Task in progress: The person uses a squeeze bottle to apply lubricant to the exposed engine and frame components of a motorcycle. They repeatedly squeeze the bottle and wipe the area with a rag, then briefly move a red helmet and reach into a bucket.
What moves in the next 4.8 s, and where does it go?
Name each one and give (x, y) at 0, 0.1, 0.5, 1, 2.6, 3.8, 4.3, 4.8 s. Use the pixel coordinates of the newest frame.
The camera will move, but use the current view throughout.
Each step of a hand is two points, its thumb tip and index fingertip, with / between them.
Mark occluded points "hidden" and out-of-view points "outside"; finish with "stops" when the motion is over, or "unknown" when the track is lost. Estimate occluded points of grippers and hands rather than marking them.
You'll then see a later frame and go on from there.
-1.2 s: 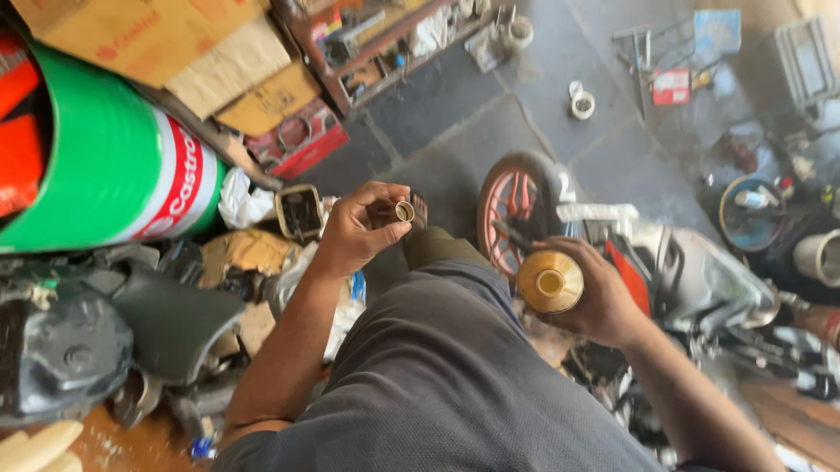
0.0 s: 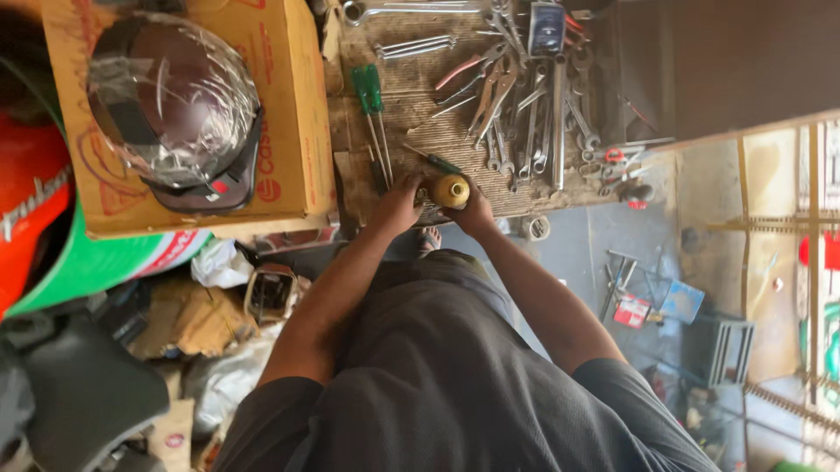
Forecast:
orange-red fuel tank cover with star decal: (29, 199) (29, 199) (29, 199) (29, 199) outside outside outside outside
left hand: (428, 198)/(427, 165) (422, 204)/(419, 171) (378, 269)/(365, 256) (312, 380)/(309, 378) (329, 397)/(335, 397) (320, 385)/(326, 383) (323, 426)/(326, 421) outside
right hand: (431, 207)/(454, 160) (437, 210)/(457, 162) (451, 259)/(450, 248) (342, 325)/(333, 314) outside outside outside outside

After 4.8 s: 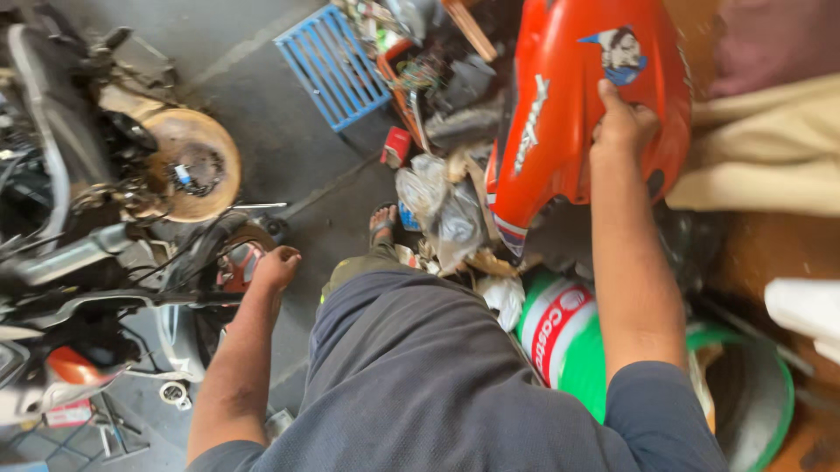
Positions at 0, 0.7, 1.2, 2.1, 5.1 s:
orange-red fuel tank cover with star decal: (591, 105) (553, 92) (558, 107) (585, 148) (585, 148)
crumpled off-white sack: (703, 378) (703, 378) (703, 378) (703, 378) outside
left hand: (305, 252)/(301, 247) (267, 327)/(262, 325) (313, 269)/(310, 265) (539, 326)/(540, 318) (705, 351)/(710, 329)
right hand: (605, 78)/(621, 98) outside/(588, 13) (543, 105)/(563, 80) (606, 423)/(625, 421) (674, 337)/(675, 329)

